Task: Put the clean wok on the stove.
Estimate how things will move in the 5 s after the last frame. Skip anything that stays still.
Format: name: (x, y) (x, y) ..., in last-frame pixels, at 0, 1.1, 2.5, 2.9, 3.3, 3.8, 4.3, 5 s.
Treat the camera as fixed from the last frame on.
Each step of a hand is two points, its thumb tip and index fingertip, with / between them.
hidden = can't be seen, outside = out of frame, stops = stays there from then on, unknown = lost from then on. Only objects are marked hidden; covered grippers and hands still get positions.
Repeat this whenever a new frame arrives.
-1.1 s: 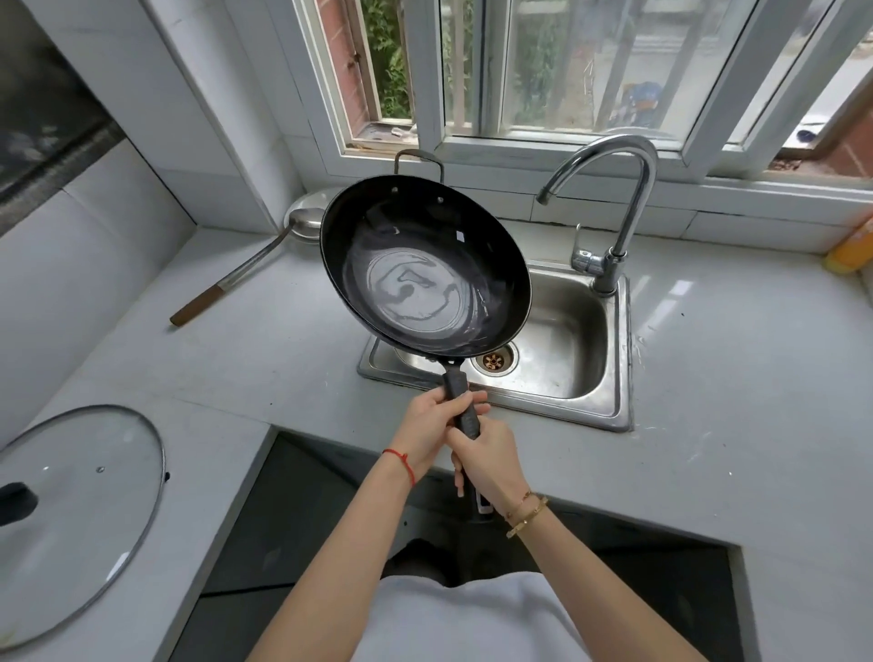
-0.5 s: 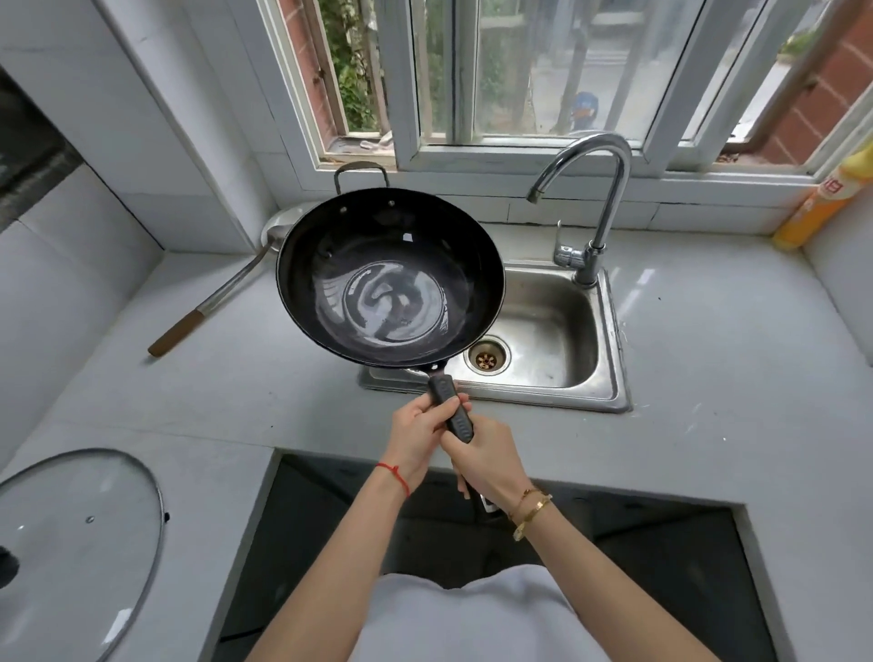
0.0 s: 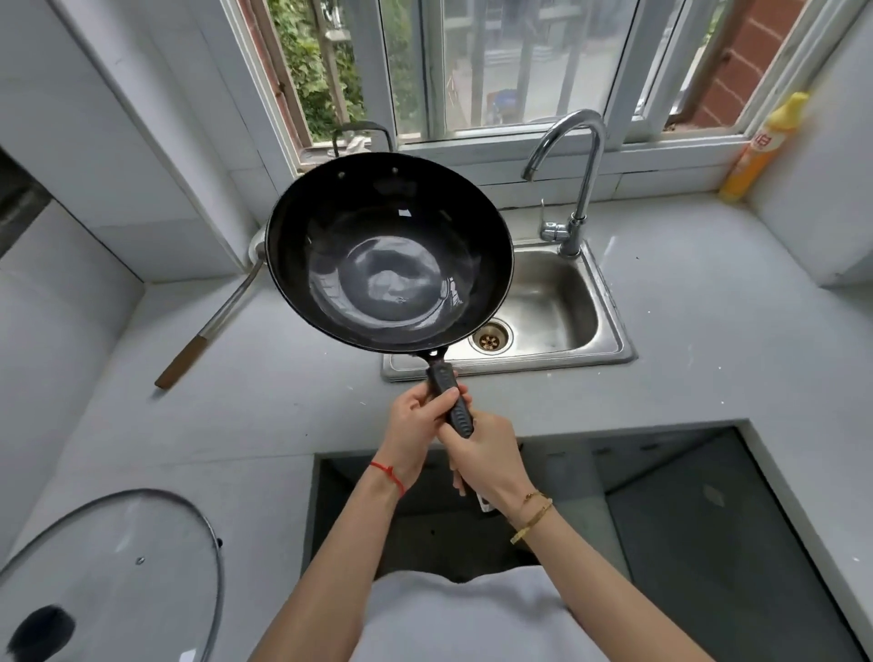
black wok with long handle: (390, 255) (736, 305) outside outside hidden hidden hidden hidden
left hand: (454, 392)/(463, 382) (714, 518)/(725, 507) outside outside outside unknown
right hand: (438, 421)/(443, 437) (666, 532)/(665, 573) outside outside outside unknown

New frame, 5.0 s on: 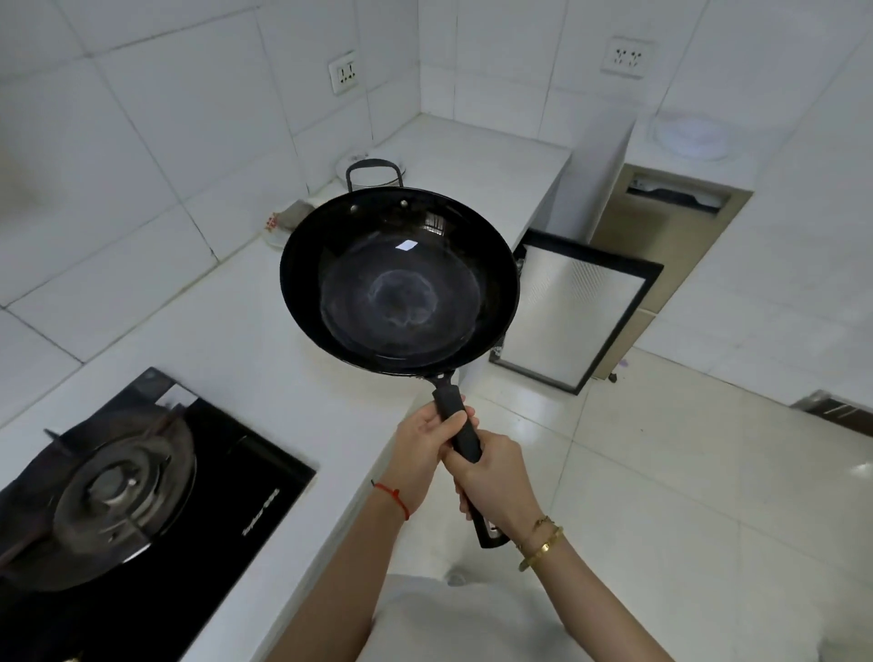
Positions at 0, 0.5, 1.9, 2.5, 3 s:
black wok with long handle: (400, 284) (378, 218) (279, 268) (277, 282) (278, 289)
left hand: (460, 419)/(467, 406) (446, 314)/(449, 304) (374, 323)/(372, 320) (371, 335)/(368, 332) (371, 342)/(368, 338)
right hand: (448, 448)/(455, 468) (439, 333)/(449, 349) (378, 340)/(390, 350) (373, 352)/(383, 362) (373, 359)/(380, 367)

